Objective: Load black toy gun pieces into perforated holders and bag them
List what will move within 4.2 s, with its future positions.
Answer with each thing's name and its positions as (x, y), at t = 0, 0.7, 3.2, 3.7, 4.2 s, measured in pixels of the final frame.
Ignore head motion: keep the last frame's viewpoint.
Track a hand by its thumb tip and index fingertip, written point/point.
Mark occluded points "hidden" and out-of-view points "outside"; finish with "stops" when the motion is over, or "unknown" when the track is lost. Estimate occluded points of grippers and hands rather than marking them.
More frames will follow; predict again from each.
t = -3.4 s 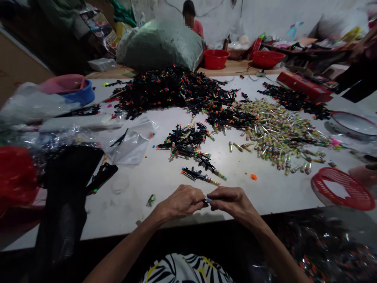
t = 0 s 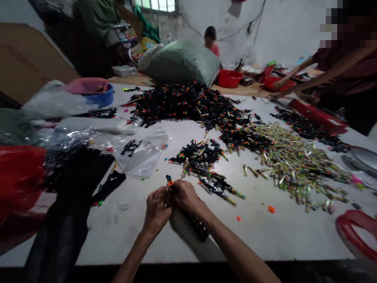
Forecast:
black perforated holder: (193, 220) (197, 212) hidden hidden (200, 219)
black toy gun with orange tip: hidden hidden (196, 176) (186, 181) (186, 180)
right hand: (177, 192)/(173, 188) (191, 196)/(191, 194) (186, 188)/(189, 189) (189, 186)/(186, 183) (211, 163)/(210, 164)

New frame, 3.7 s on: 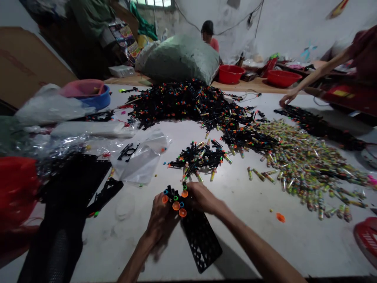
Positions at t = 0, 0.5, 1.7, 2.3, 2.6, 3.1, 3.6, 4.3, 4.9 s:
black perforated holder: hidden (202, 236) (201, 234) (205, 237) (207, 241) (206, 240) (205, 239) (210, 236) (208, 234)
black toy gun with orange tip: hidden hidden hidden hidden (217, 172) (215, 184) hidden hidden hidden
black toy gun with orange tip: hidden hidden hidden hidden hidden hidden hidden (198, 158) (215, 186)
right hand: (190, 192)/(187, 190) (212, 167)/(212, 168) unknown

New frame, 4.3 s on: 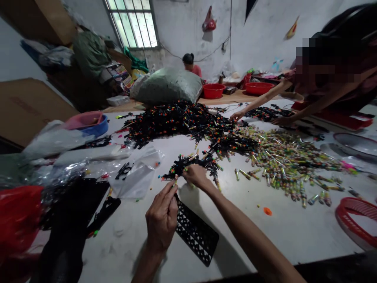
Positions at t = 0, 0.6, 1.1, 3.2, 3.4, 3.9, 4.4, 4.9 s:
black perforated holder: (195, 232) (193, 230) (194, 223) (194, 219) (195, 231) (195, 229) (195, 232) (194, 225)
black toy gun with orange tip: (187, 167) (202, 189) (183, 228) hidden hidden hidden hidden hidden
black toy gun with orange tip: hidden hidden hidden hidden (204, 170) (200, 189) hidden hidden
left hand: (173, 199)/(180, 186) (174, 198)/(181, 187) (176, 199)/(181, 185) (175, 202)/(181, 196) (176, 202)/(183, 197) (177, 200)/(184, 196) (178, 201)/(184, 184) (176, 198)/(182, 183)
right hand: (188, 174)/(190, 173) (196, 215)/(201, 213) (183, 229)/(180, 230) (202, 166)/(200, 166) (209, 177)/(207, 175) (189, 205)/(191, 204) (182, 204)/(180, 203) (214, 187)/(212, 183)

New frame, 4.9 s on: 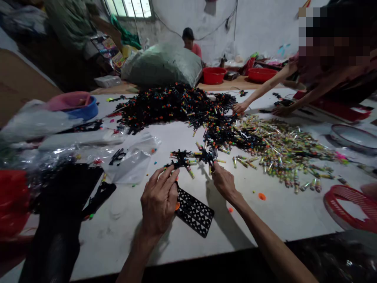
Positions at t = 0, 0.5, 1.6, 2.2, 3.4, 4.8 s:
black perforated holder: (191, 211) (188, 208) (190, 205) (188, 207) (190, 203) (193, 211)
black toy gun with green and orange tip: (211, 163) (197, 190) hidden (212, 189) hidden hidden
left hand: (173, 185)/(180, 170) (174, 184)/(180, 170) (175, 186)/(180, 170) (175, 185)/(180, 171) (175, 186)/(180, 171) (179, 194)/(187, 178)
right hand: (212, 175)/(210, 171) (183, 210)/(185, 209) unknown

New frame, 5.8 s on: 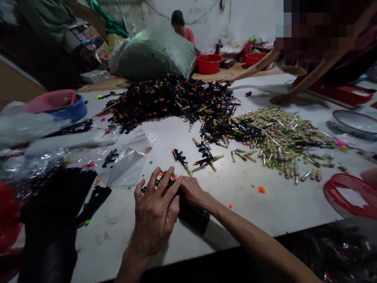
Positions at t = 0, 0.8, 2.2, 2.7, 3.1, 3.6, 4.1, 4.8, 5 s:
black perforated holder: (191, 214) (184, 203) (190, 212) (191, 212) (192, 211) (187, 204) (189, 209) stops
black toy gun with yellow and orange tip: (206, 160) (196, 208) (177, 218) (176, 229) (181, 219) (169, 195) hidden hidden hidden
black toy gun with orange tip: (181, 160) (181, 160) (184, 191) (183, 206) (187, 197) (175, 180) hidden hidden hidden
black toy gun with orange tip: hidden (207, 157) (207, 157) (207, 159) (200, 177) (184, 177) hidden hidden hidden
black toy gun with orange tip: hidden hidden hidden hidden (204, 150) (204, 150) (202, 149) (209, 158) (203, 177)
right hand: (179, 190)/(177, 187) (183, 219)/(184, 213) (182, 202)/(179, 200) (211, 167)/(212, 167) (184, 196)/(187, 193) (183, 192)/(183, 192) (202, 159)/(203, 156) (211, 179)/(209, 178) (199, 206)/(199, 198)

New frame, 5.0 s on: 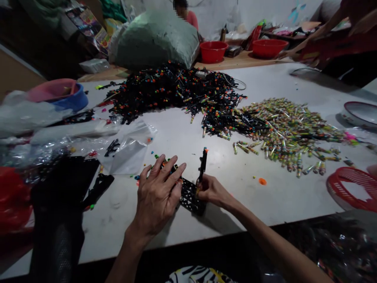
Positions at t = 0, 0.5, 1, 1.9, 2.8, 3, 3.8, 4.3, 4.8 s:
black perforated holder: (187, 196) (189, 191) (190, 198) (191, 192) (196, 191) (194, 193) (194, 193) (195, 190) (193, 194)
black toy gun with orange tip: (203, 167) (184, 211) (180, 210) (181, 201) hidden hidden hidden hidden hidden
bunch of black toy guns: hidden hidden hidden hidden (209, 137) (205, 151) (211, 148) stops
black toy gun with orange tip: hidden hidden hidden hidden hidden hidden (199, 156) (200, 158) (183, 190)
left hand: (177, 183)/(186, 165) (184, 188)/(185, 165) (178, 184)/(186, 165) (178, 185)/(185, 165) (181, 186)/(189, 167) (181, 187)/(189, 168) (181, 186)/(189, 173) (183, 186)/(188, 177) (182, 185)/(189, 163)
right hand: (198, 194)/(199, 187) (187, 203)/(184, 202) unknown

